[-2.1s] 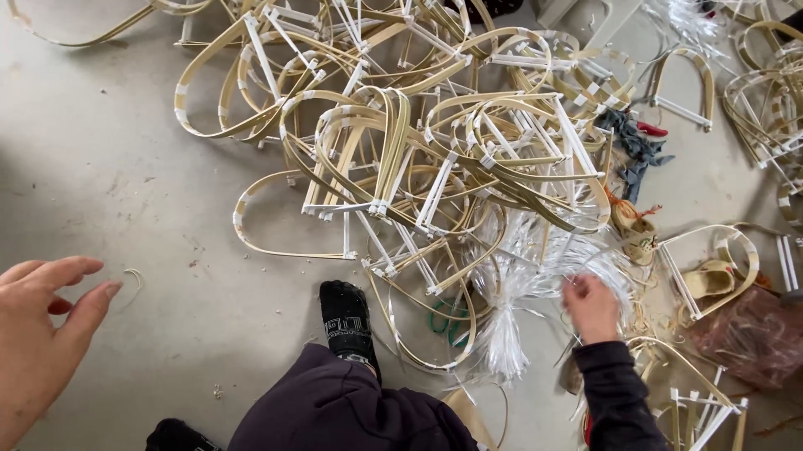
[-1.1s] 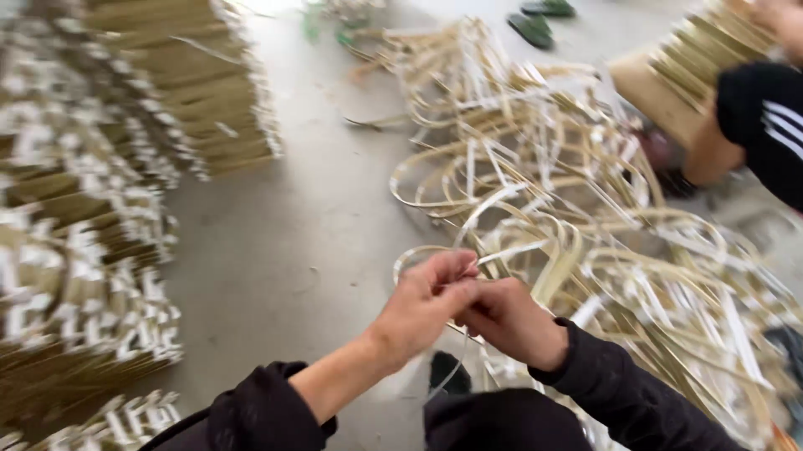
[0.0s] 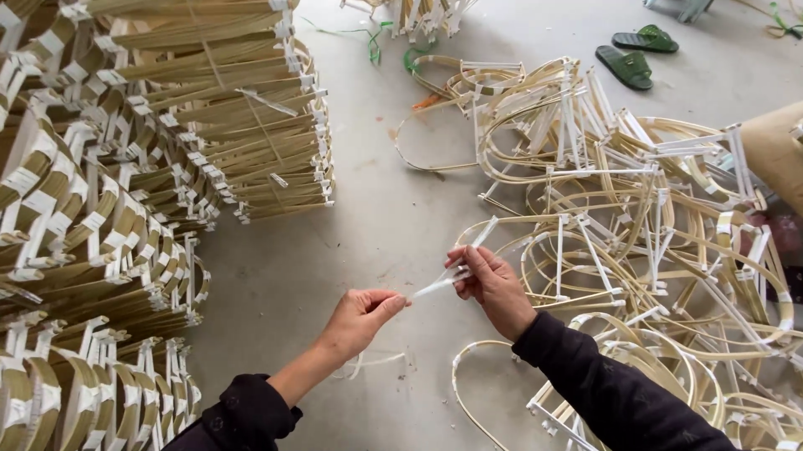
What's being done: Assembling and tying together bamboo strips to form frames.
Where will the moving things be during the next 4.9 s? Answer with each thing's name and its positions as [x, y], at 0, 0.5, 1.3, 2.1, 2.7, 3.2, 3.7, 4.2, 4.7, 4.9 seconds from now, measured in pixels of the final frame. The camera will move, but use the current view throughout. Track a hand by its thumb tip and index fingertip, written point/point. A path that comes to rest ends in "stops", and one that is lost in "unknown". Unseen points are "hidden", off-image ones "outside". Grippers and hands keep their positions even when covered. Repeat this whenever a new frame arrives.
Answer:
white plastic tie strips: [434, 286] [411, 349] [341, 339] [308, 325] [289, 318] [337, 317] stops
arched bamboo frame with white crossbar: [517, 258] [509, 259] [412, 282] [381, 337] [370, 338] [353, 341] [350, 345] [352, 346] [356, 341] [356, 341]
arched bamboo frame with white crossbar: hidden hidden [449, 370] [448, 390] [448, 390] [448, 390] [460, 387] [471, 370] [349, 337] [356, 341]
left hand: [401, 299]/[408, 307] [347, 359]/[346, 359] [341, 343]/[350, 347] [331, 313]/[345, 334] [320, 307]/[331, 325] [317, 329]/[321, 344] [320, 354]/[301, 325] [309, 373]/[300, 362] [309, 356]/[307, 356] [318, 355]/[305, 350]
right hand: [473, 249]/[452, 257] [486, 299]/[507, 306] [455, 276]/[444, 272] [374, 347]/[384, 341] [382, 267]/[377, 272] [433, 288]/[435, 296] outside/[454, 425] [473, 448]/[486, 449] [387, 396]/[382, 387] [468, 314]/[471, 311]

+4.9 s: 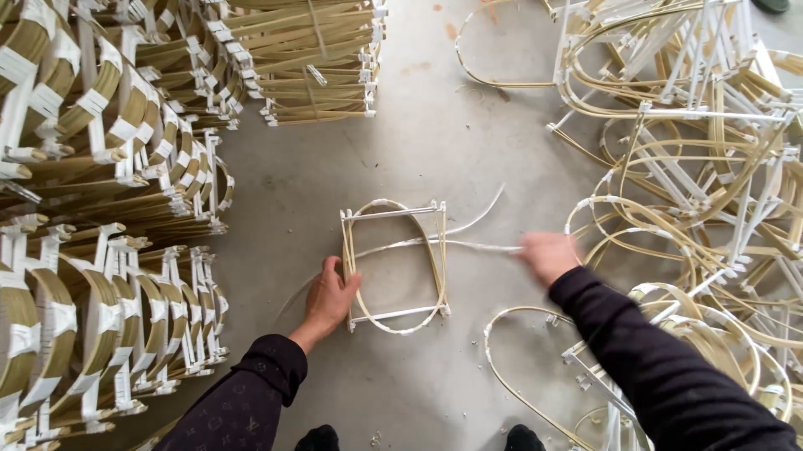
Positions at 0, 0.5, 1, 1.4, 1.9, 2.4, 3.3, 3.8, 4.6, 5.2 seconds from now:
arched bamboo frame with white crossbar: [622, 251] [526, 175] [382, 262] [388, 258] hidden hidden hidden hidden hidden hidden
arched bamboo frame with white crossbar: [542, 365] [542, 365] [542, 365] [538, 360] [379, 261] [376, 262] hidden hidden hidden hidden
arched bamboo frame with white crossbar: hidden hidden hidden hidden [643, 342] [638, 337] [357, 261] [371, 272] hidden hidden
arched bamboo frame with white crossbar: hidden hidden hidden hidden [658, 351] [657, 349] [370, 246] [339, 224] [368, 258] [378, 261]
arched bamboo frame with white crossbar: hidden hidden hidden hidden hidden hidden [593, 261] [593, 261] [603, 252] [530, 152]
left hand: [352, 271]/[337, 264] [347, 274]/[338, 258] [315, 265]/[323, 278] [342, 277]/[336, 287] [336, 278]/[326, 270] [341, 275]/[330, 263] [320, 225]/[336, 233] [337, 249]/[331, 229] [328, 244]/[322, 239] [330, 253]/[319, 237]
right hand: [520, 256]/[524, 254] [537, 194]/[555, 180] [447, 259]/[461, 245] [499, 377]/[503, 372] [439, 296]/[424, 290] [560, 327]/[565, 329] [401, 311]/[387, 305] [435, 195]/[450, 172] [550, 229]/[579, 230] [563, 203]/[555, 192]

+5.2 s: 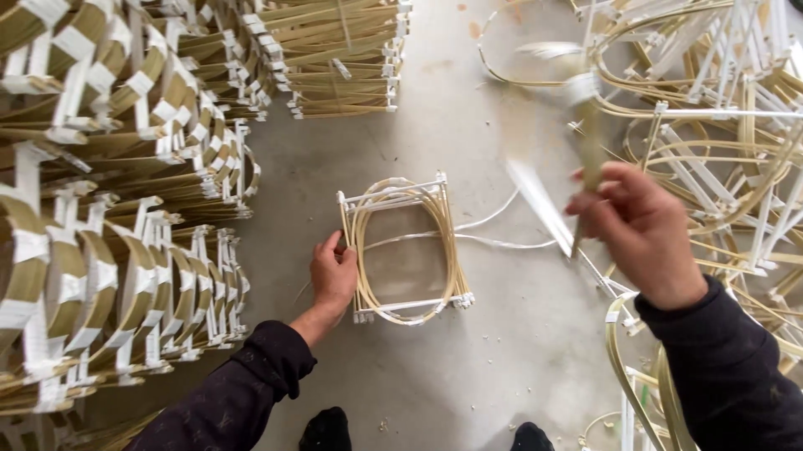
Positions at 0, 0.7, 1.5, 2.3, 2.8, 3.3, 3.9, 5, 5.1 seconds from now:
arched bamboo frame with white crossbar: [552, 153] [400, 247] [403, 248] hidden hidden hidden hidden hidden hidden
arched bamboo frame with white crossbar: hidden [663, 216] [491, 177] [387, 254] [388, 250] [397, 252] hidden hidden hidden
arched bamboo frame with white crossbar: hidden hidden hidden [629, 217] [632, 229] [591, 180] [397, 254] [405, 255] [405, 255]
arched bamboo frame with white crossbar: hidden hidden hidden hidden hidden [526, 163] [548, 237] [581, 129] [530, 147]
left hand: [350, 247]/[340, 231] [330, 234]/[337, 238] [336, 226]/[333, 217] [329, 227]/[327, 221] [344, 238]/[332, 223] [340, 228]/[335, 221] [314, 225]/[332, 229] [345, 237]/[340, 217] [348, 236]/[340, 220]
right hand: [583, 202]/[575, 192] [508, 216]/[527, 217] [532, 251]/[522, 220] [467, 157]/[467, 127] [596, 255]/[602, 254] [684, 135]/[683, 126] [476, 185]/[497, 154] [616, 153]/[614, 153] [605, 149]/[584, 143]

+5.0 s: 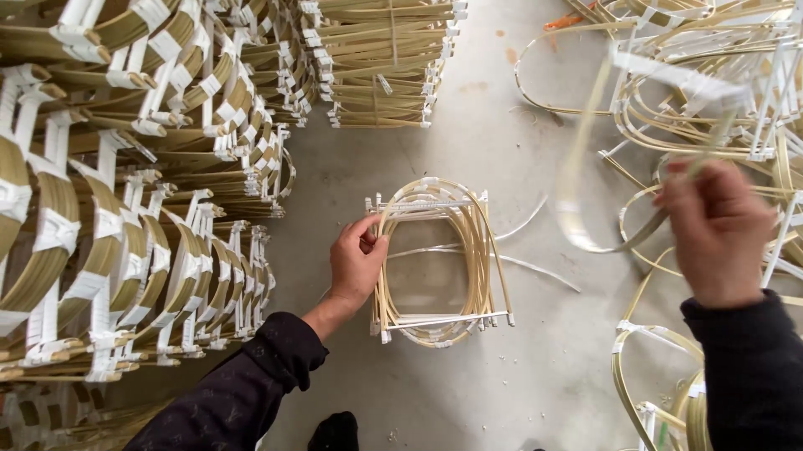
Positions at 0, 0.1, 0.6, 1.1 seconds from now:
arched bamboo frame with white crossbar: [642, 150] [591, 164] [428, 260] [432, 268]
left hand: [385, 238]/[382, 218] [388, 237]/[380, 222] [385, 226]/[385, 212] [364, 252]/[386, 254]
right hand: [673, 176]/[669, 175] [664, 171]/[640, 164] [469, 259]/[492, 216] [482, 266]/[469, 266]

